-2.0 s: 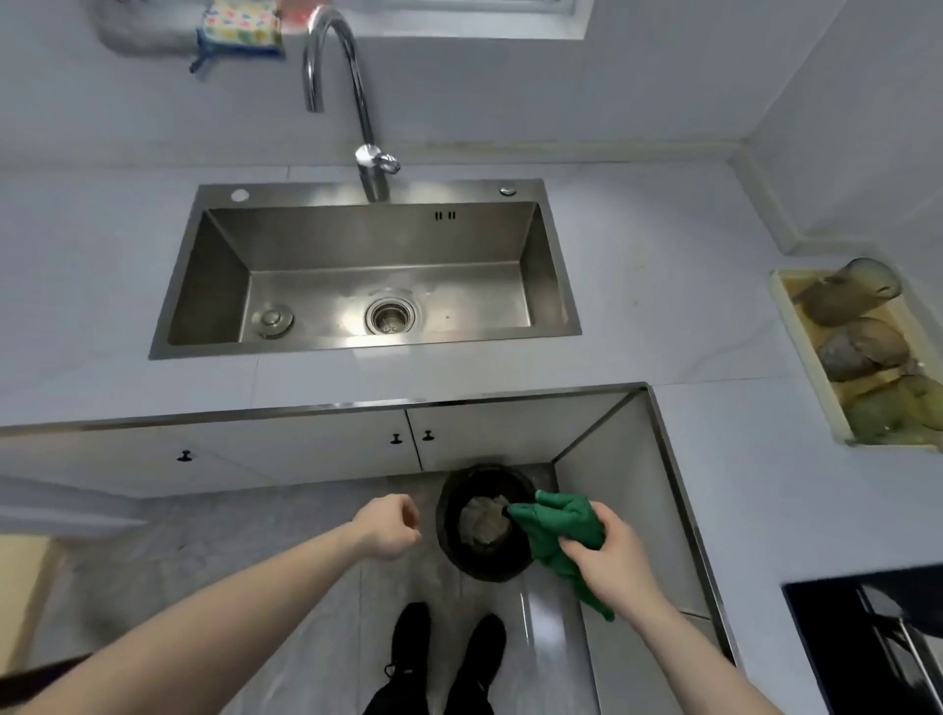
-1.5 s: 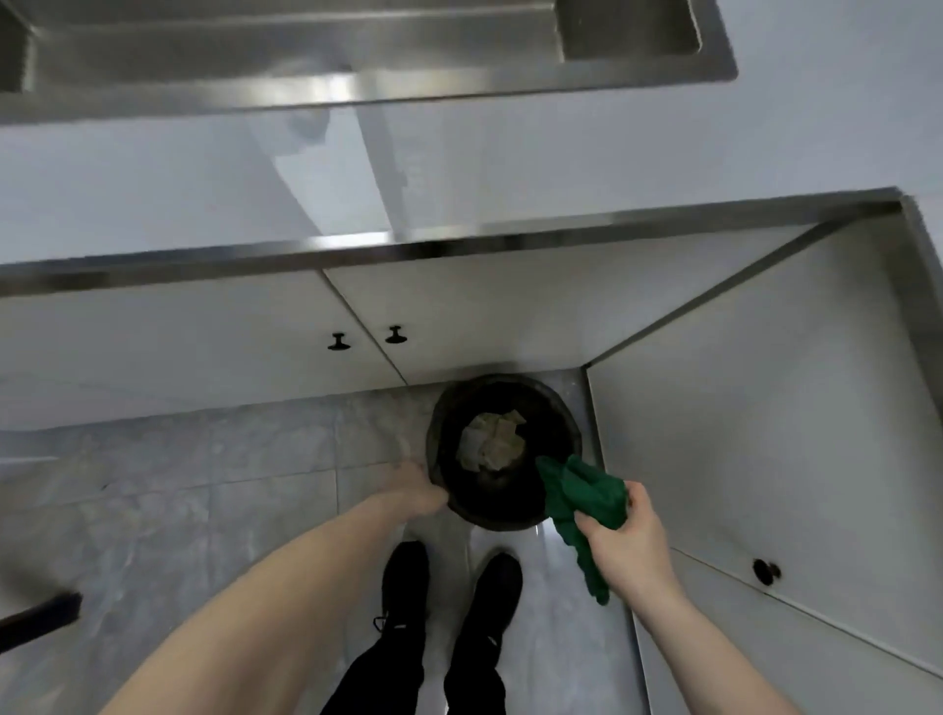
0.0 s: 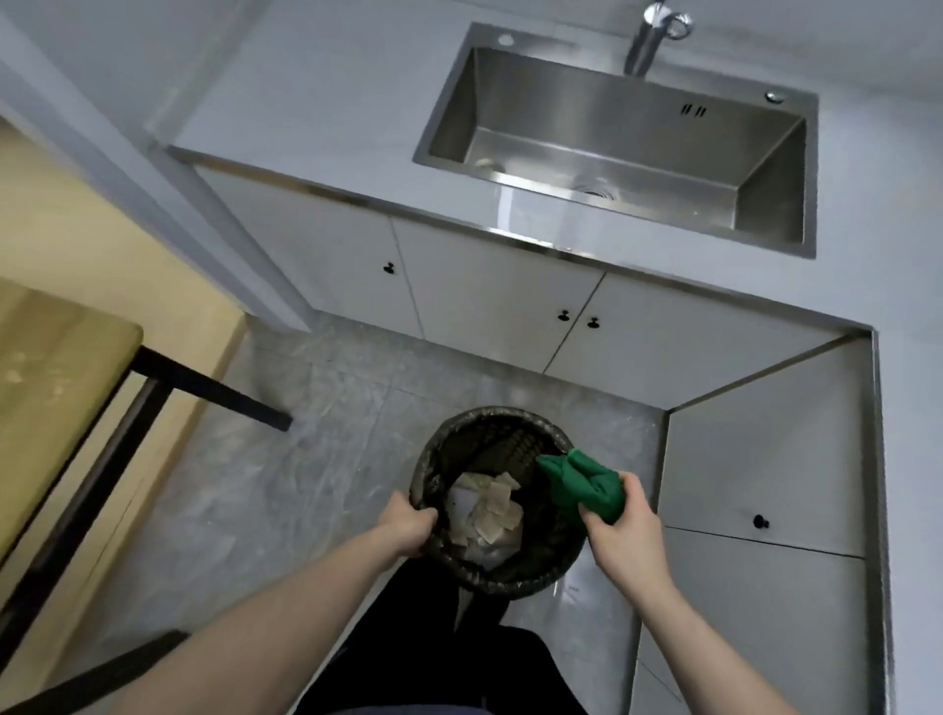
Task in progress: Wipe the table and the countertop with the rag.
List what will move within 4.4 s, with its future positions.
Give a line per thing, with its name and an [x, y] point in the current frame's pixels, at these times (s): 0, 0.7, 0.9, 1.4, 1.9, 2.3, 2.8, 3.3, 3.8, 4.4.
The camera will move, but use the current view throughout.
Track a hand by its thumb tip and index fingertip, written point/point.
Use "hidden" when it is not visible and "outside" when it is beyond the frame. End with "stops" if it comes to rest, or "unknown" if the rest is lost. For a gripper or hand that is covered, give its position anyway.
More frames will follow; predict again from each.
green rag: [585, 482] [264, 438] [194, 413] [65, 358] [13, 330] [29, 359] [58, 435] outside outside [64, 487]
black trash bin: [500, 501] [262, 543] [211, 535] [178, 509] [183, 494] [192, 491] [185, 494] [180, 493] [176, 495] [176, 500]
left hand: [431, 513]/[419, 502] [175, 585]/[182, 570] [134, 586]/[136, 572] [123, 577]/[118, 559] [137, 544]/[137, 537] [148, 548]/[138, 542] [136, 546]/[130, 540] [131, 550]/[124, 544] [128, 556]/[116, 546] [124, 560]/[117, 552]
right hand: [584, 507]/[597, 478] [275, 456]/[264, 428] [207, 429]/[195, 405] [90, 364]/[68, 346] [40, 332]/[9, 317] [60, 381]/[11, 363] [110, 435]/[45, 454] [11, 358]/outside [16, 377]/outside [108, 469]/[50, 479]

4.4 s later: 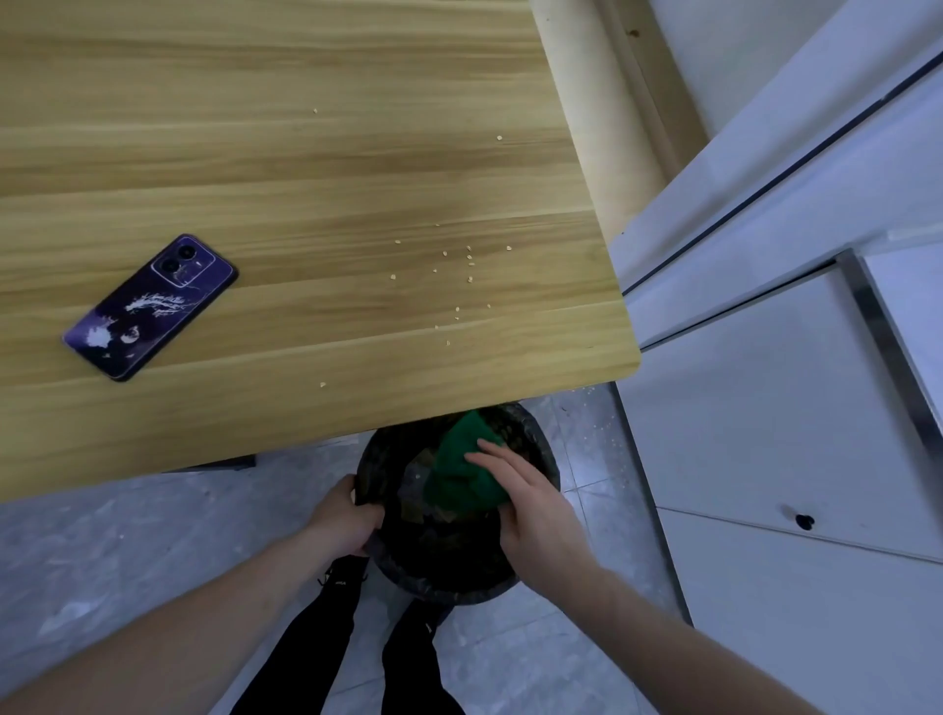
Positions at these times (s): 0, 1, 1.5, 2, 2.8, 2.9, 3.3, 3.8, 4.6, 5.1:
green rag: [466, 466] [446, 371] [348, 391] [370, 426] [490, 221] [485, 216] [464, 287] [430, 453] [442, 192] [420, 235]
black trash bin: [455, 506] [424, 508] [396, 518] [391, 523] [421, 500] [426, 498] [434, 498] [427, 506] [426, 500] [431, 500]
left hand: [380, 515]/[377, 489] [345, 531]/[342, 497] [318, 535]/[315, 499] [310, 538]/[307, 506] [336, 519]/[335, 484] [342, 516]/[339, 480] [347, 517]/[346, 481] [347, 509]/[343, 475] [338, 513]/[339, 481] [346, 511]/[343, 478]
right hand: [513, 501]/[469, 450] [463, 425]/[420, 375] [411, 432]/[353, 367] [406, 474]/[341, 445] [534, 255]/[510, 195] [523, 237]/[499, 187] [474, 334]/[445, 285] [476, 512]/[433, 448] [479, 216]/[462, 156] [417, 275]/[396, 220]

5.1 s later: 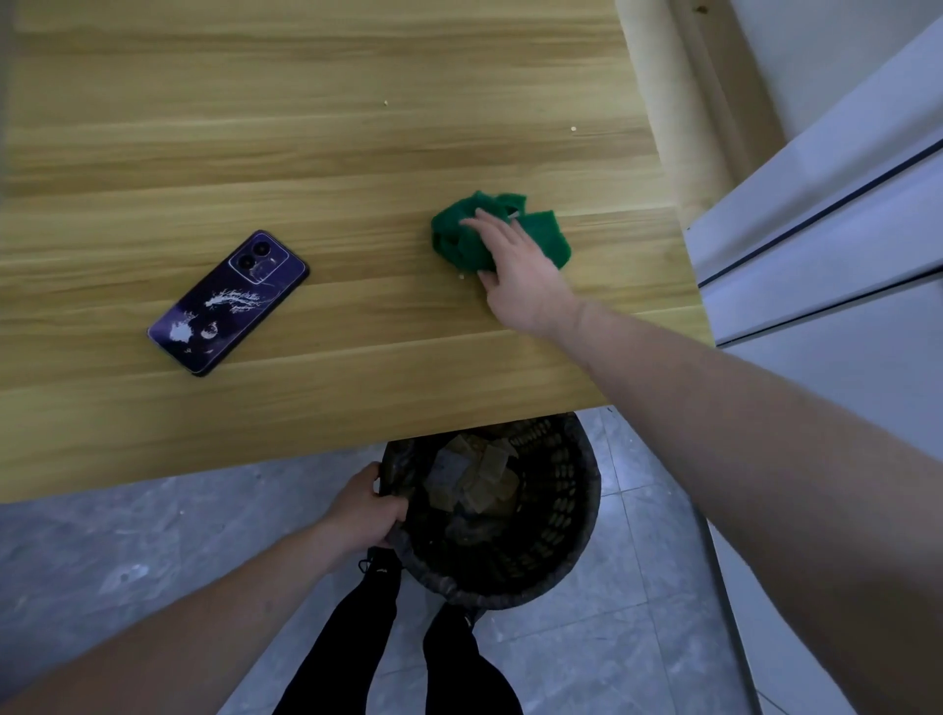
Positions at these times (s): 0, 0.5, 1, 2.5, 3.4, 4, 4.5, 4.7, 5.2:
green rag: [494, 233] [503, 419] [552, 284] [493, 436] outside outside outside outside outside
black trash bin: [491, 504] [480, 510] [493, 503] [485, 509] outside outside outside outside outside
left hand: [407, 512]/[402, 477] [403, 506]/[400, 474] [408, 506]/[404, 472] [408, 500]/[401, 469] [715, 691]/[709, 623] outside/[915, 566] [936, 496]/[871, 448] [925, 470]/[863, 431] [931, 462]/[895, 434]
right hand: [488, 275]/[469, 218] [536, 476]/[483, 420] [598, 332]/[583, 255] [510, 500]/[478, 436] outside outside outside outside outside

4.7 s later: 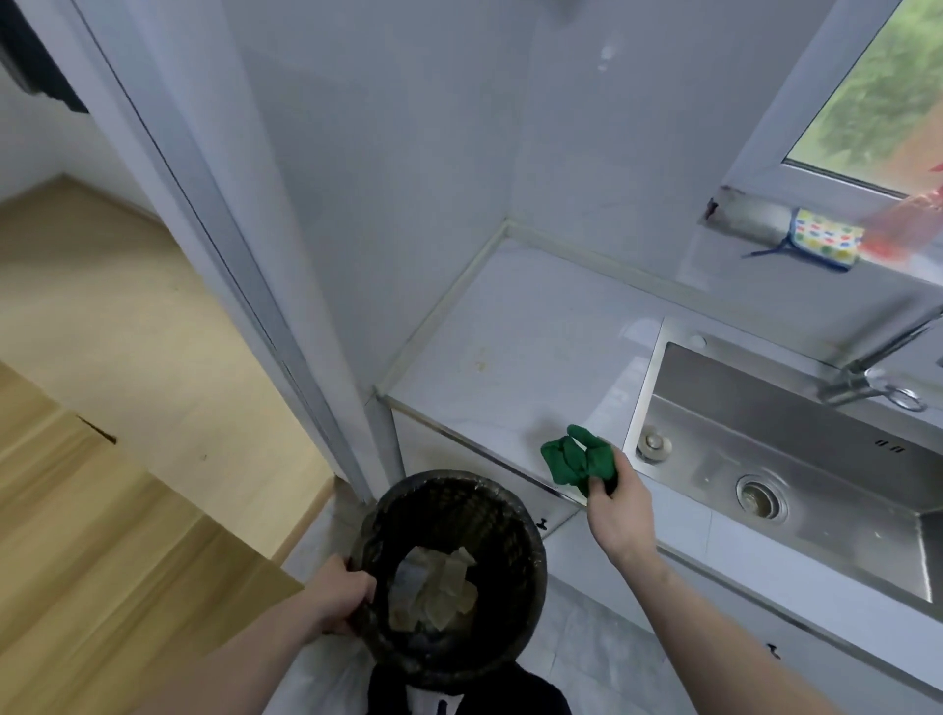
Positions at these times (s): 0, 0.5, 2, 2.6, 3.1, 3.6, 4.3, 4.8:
green rag: [579, 458] [596, 387] [487, 443] [575, 346] [603, 372] [443, 461] [491, 338] [480, 390]
black trash bin: [448, 581] [456, 543] [450, 526] [447, 522] [448, 519] [446, 524] [442, 518] [437, 516]
left hand: [365, 604]/[361, 580] [384, 578]/[376, 564] [388, 563]/[376, 544] [384, 568]/[377, 546] [384, 566]/[382, 545] [384, 568]/[381, 552] [371, 556]/[372, 540] [365, 551]/[371, 537]
right hand: [600, 484]/[593, 444] [617, 413]/[603, 371] [496, 463]/[484, 435] [594, 363]/[585, 333] [606, 397]/[600, 372] [466, 466]/[448, 439] [512, 348]/[500, 325] [493, 421]/[468, 395]

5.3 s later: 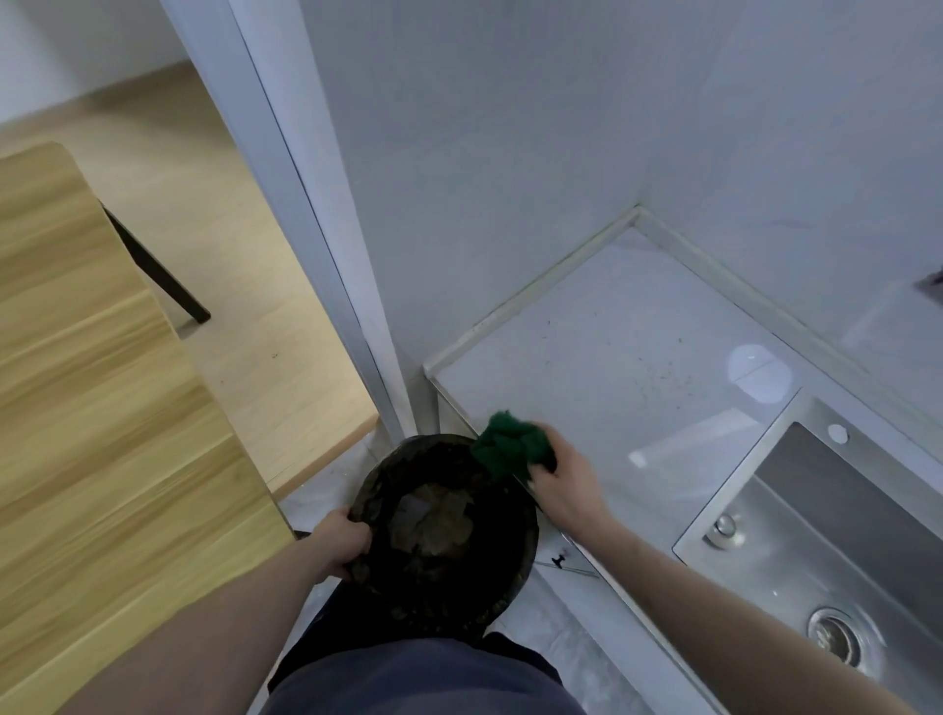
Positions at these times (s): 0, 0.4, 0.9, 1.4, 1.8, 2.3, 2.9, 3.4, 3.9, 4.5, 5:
green rag: [511, 445] [577, 341] [560, 319] [465, 426] [513, 420] [688, 385] [576, 445] [560, 472] [673, 504] [475, 517] [615, 431]
black trash bin: [442, 535] [443, 532] [427, 510] [426, 506] [431, 517] [439, 529] [458, 552] stops
left hand: [353, 549]/[368, 528] [352, 547]/[369, 527] [342, 521]/[356, 508] [340, 523]/[356, 507] [343, 543]/[359, 523] [357, 560]/[367, 533] [374, 577]/[385, 551] stops
right hand: [534, 466]/[517, 430] [598, 363]/[587, 329] [549, 346]/[548, 312] [469, 454]/[447, 422] [536, 442]/[522, 398] [706, 414]/[697, 376] [576, 487]/[557, 446] [586, 493]/[570, 449] [673, 547]/[677, 502] [503, 542]/[487, 496] [613, 460]/[609, 425]

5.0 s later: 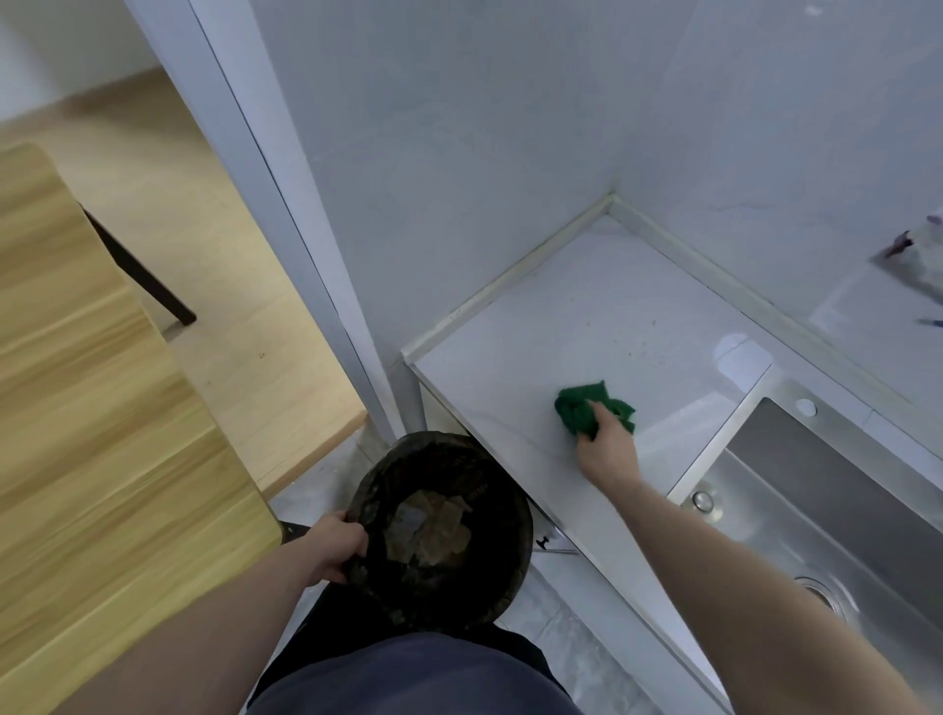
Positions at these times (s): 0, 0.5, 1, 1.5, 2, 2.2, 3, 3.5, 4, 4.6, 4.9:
green rag: [589, 408] [436, 488] [636, 349] [649, 343] [582, 380] [513, 431] [637, 343] [697, 360] [637, 416] [464, 459] [595, 385]
left hand: [350, 557]/[366, 535] [344, 546]/[362, 527] [345, 543]/[359, 523] [343, 538]/[361, 523] [345, 541]/[361, 528] [348, 544]/[363, 529] [345, 547]/[362, 530] [340, 541]/[358, 524] [346, 541]/[363, 523] [351, 552]/[366, 535] [349, 555]/[363, 539]
right hand: [587, 436]/[583, 403] [458, 500]/[440, 467] [656, 378]/[653, 336] [626, 362]/[636, 334] [581, 422]/[566, 380] [513, 474]/[493, 432] [657, 371]/[650, 329] [675, 383]/[684, 355] [630, 457]/[628, 416] [484, 474]/[477, 450] [613, 401]/[599, 376]

